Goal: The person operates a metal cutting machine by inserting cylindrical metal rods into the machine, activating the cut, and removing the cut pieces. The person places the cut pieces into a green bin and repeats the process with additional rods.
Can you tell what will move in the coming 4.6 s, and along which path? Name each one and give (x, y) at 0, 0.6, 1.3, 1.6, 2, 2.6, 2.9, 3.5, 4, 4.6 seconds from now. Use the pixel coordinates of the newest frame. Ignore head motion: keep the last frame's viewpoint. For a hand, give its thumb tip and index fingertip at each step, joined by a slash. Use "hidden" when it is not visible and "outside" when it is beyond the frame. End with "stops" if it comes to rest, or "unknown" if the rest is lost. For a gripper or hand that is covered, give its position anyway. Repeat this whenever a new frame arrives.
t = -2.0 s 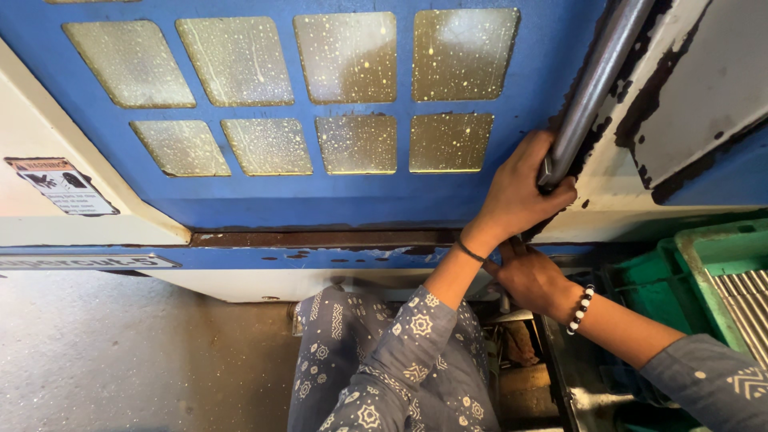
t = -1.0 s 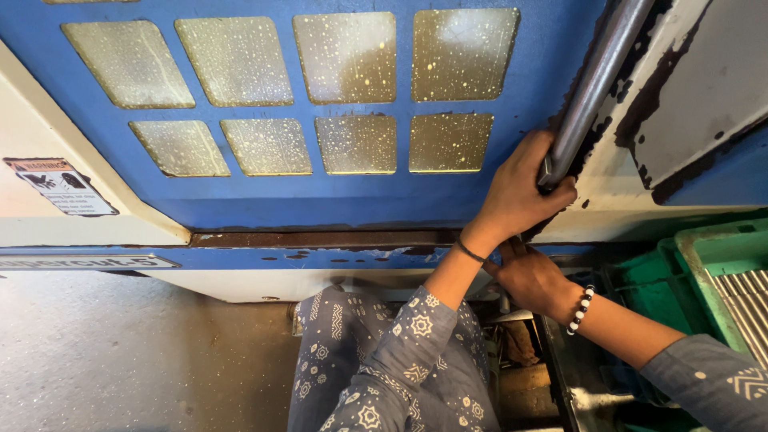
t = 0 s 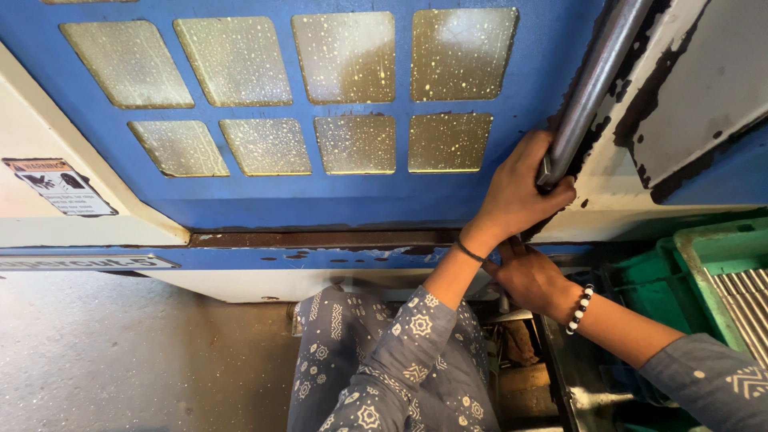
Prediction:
blue sliding machine door with windows: (348, 109) (348, 110) (348, 109) (348, 109) (346, 111) (346, 111) (347, 111) (348, 109) (381, 64) (390, 58)
left hand: (573, 184)/(556, 146) (572, 184)/(556, 147) (573, 185)/(557, 146) (572, 185)/(557, 146) (571, 184)/(556, 147) (571, 185)/(555, 146) (571, 186)/(554, 148) (571, 188)/(554, 144) (584, 167)/(574, 136) (582, 166)/(572, 138)
right hand: (499, 286)/(484, 257) (498, 288)/(484, 259) (497, 288)/(483, 258) (498, 287)/(482, 257) (496, 289)/(483, 259) (498, 289)/(484, 260) (496, 289)/(482, 259) (500, 283)/(481, 263) (503, 268)/(499, 256) (490, 271)/(486, 251)

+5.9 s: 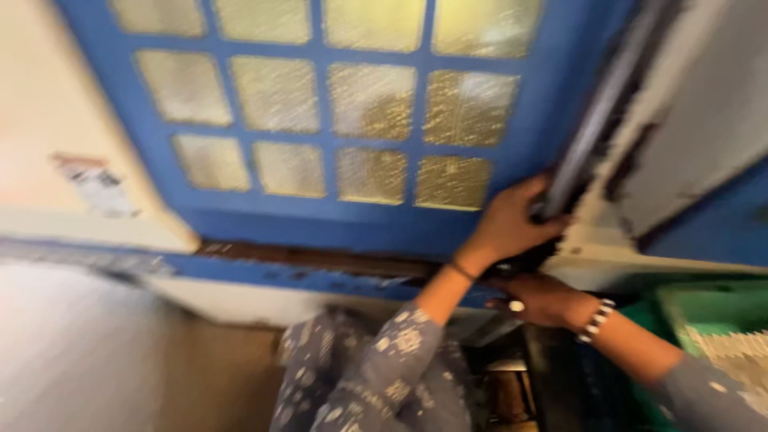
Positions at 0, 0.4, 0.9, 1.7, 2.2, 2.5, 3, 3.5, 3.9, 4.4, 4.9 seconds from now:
blue sliding machine door with windows: (366, 142) (373, 146) (361, 148) (367, 153) (339, 153) (332, 154) (321, 149) (166, 157) (115, 161) (116, 161) (121, 154)
metal rod: hidden hidden hidden hidden hidden hidden hidden hidden (338, 297) (317, 179) (312, 148)
machined metal rod: hidden hidden hidden hidden hidden hidden hidden hidden hidden (288, 120) (323, 123)
left hand: (569, 224)/(555, 179) (573, 227)/(563, 183) (568, 223)/(551, 176) (565, 225)/(549, 179) (540, 223)/(521, 171) (535, 224)/(521, 172) (527, 222)/(514, 175) (380, 215)/(377, 185) (238, 208)/(225, 188) (181, 203)/(159, 190) (187, 201)/(168, 187)
right hand: (490, 308)/(480, 285) (490, 309)/(479, 287) (487, 310)/(484, 292) (496, 304)/(487, 285) (493, 302)/(490, 284) (502, 289)/(501, 280) (473, 371)/(476, 364) (456, 388)/(454, 378) (388, 275)/(386, 274) (312, 120)/(323, 133) (359, 115)/(346, 116)

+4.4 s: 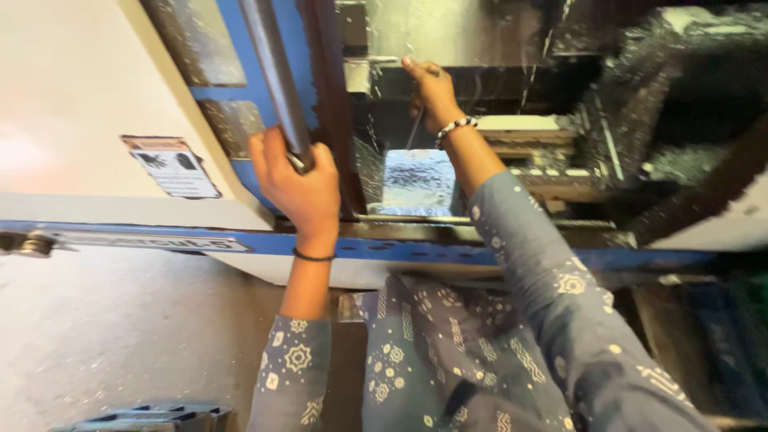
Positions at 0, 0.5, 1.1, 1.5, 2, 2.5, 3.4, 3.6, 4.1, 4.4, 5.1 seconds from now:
blue sliding machine door with windows: (246, 96) (253, 91) (258, 91) (257, 91) (255, 84) (250, 85) (353, 81) (406, 79) (531, 148) stops
metal rod: (416, 125) (402, 93) (400, 57) (380, 57) (377, 52) (381, 65) hidden hidden hidden hidden hidden
machined metal rod: (378, 60) (410, 65) (409, 104) (380, 104) (399, 111) (629, 145) hidden hidden (765, 246) (766, 245) outside
slotted metal gauge plate: hidden hidden hidden hidden hidden hidden hidden hidden hidden (604, 298) (767, 274)
left hand: (306, 146)/(287, 131) (311, 144)/(295, 128) (312, 145)/(292, 128) (312, 144)/(296, 126) (310, 143)/(293, 122) (321, 147)/(295, 133) (480, 168)/(448, 128) (584, 169)/(558, 134) (676, 174)/(651, 154) (616, 287)/(586, 268) outside
right hand: (406, 59)/(415, 75) (448, 55)/(432, 57) (439, 34)/(418, 51) (388, 36)/(401, 48) (378, 78)/(408, 50) (626, 138)/(618, 142) outside outside (749, 231)/(746, 238) (762, 249)/(748, 256) outside

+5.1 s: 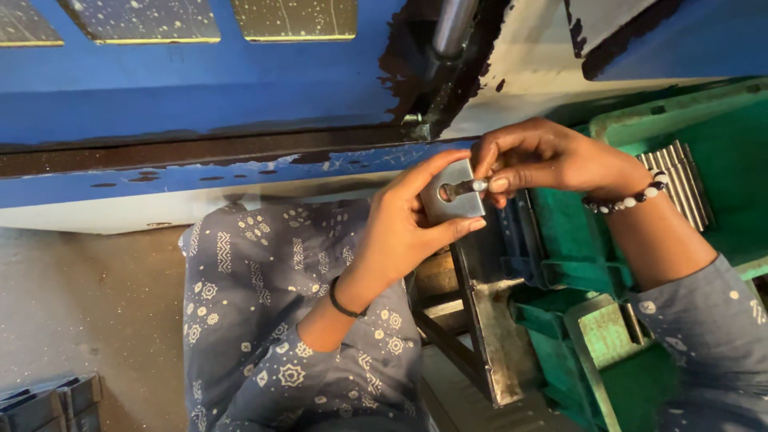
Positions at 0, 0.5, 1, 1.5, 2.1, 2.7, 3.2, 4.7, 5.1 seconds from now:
machined metal rod: (472, 186) (481, 195) (477, 172) (464, 170) (458, 181) (506, 146) (464, 109) hidden (616, 262)
slotted metal gauge plate: (451, 194) (467, 200) (451, 186) (457, 180) (449, 188) (445, 214) (408, 257) (398, 237) (387, 229)
left hand: (479, 225)/(467, 154) (489, 238)/(483, 165) (478, 221)/(468, 150) (483, 212)/(472, 138) (467, 217)/(452, 161) (455, 231)/(447, 202) (413, 246)/(414, 237) (396, 226)/(399, 218) (388, 217)/(388, 209)
right hand: (493, 184)/(483, 185) (488, 198)/(474, 187) (488, 181)/(488, 191) (484, 171)/(459, 171) (471, 178)/(470, 186) (481, 171)/(497, 178) (474, 128)/(467, 112) (680, 269)/(693, 269) (590, 275)/(600, 275)

